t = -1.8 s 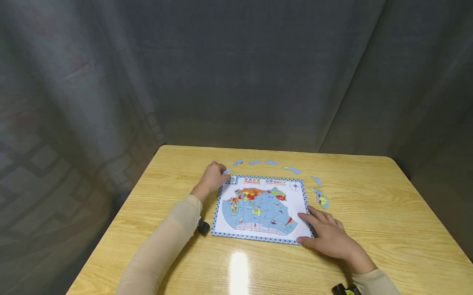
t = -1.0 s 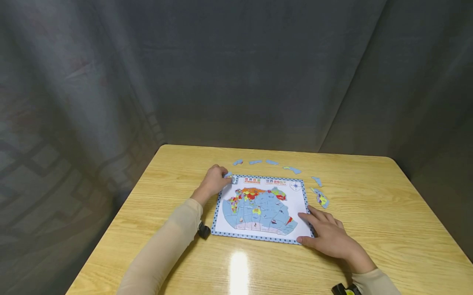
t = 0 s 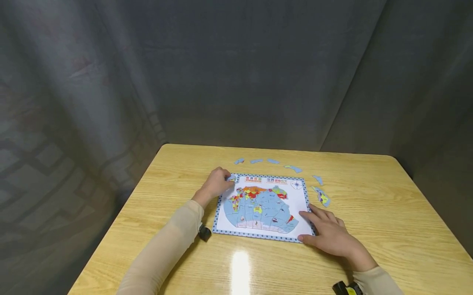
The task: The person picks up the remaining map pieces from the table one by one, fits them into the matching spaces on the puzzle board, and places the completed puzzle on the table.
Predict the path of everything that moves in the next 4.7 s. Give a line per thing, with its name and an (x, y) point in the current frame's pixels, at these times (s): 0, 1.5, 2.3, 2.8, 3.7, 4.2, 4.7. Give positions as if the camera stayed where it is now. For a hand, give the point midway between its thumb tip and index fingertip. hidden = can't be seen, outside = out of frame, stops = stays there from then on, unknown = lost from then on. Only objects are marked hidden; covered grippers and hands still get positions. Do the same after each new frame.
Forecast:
small light-blue ocean puzzle piece: (231, 178) (233, 188) (233, 188) (234, 189) (234, 189) (233, 191) hidden
left hand: (234, 180) (237, 191) (238, 192) (238, 191) (239, 192) (241, 191) (242, 185)

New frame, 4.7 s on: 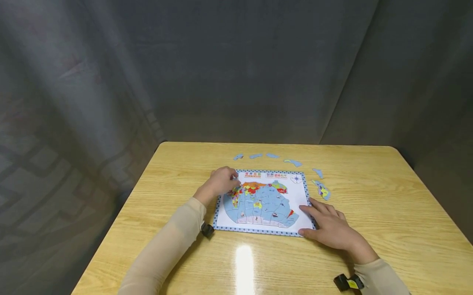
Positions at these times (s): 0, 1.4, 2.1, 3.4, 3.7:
left hand: (241, 181) (240, 170) (239, 167) (240, 162) (241, 162)

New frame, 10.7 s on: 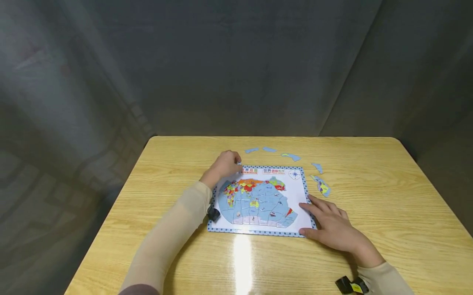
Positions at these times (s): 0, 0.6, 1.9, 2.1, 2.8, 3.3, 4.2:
light-blue puzzle piece with dark marking: (240, 165) (239, 171) (237, 177) stops
left hand: (244, 166) (242, 175) (242, 179) (241, 178) (238, 180) (237, 181) (238, 177)

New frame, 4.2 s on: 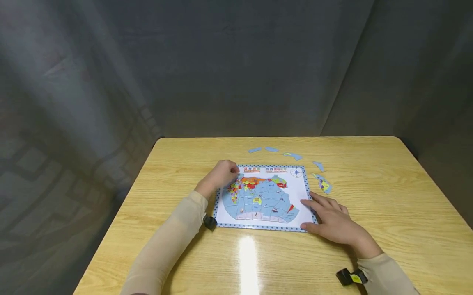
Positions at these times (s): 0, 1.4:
left hand: (241, 175) (255, 149)

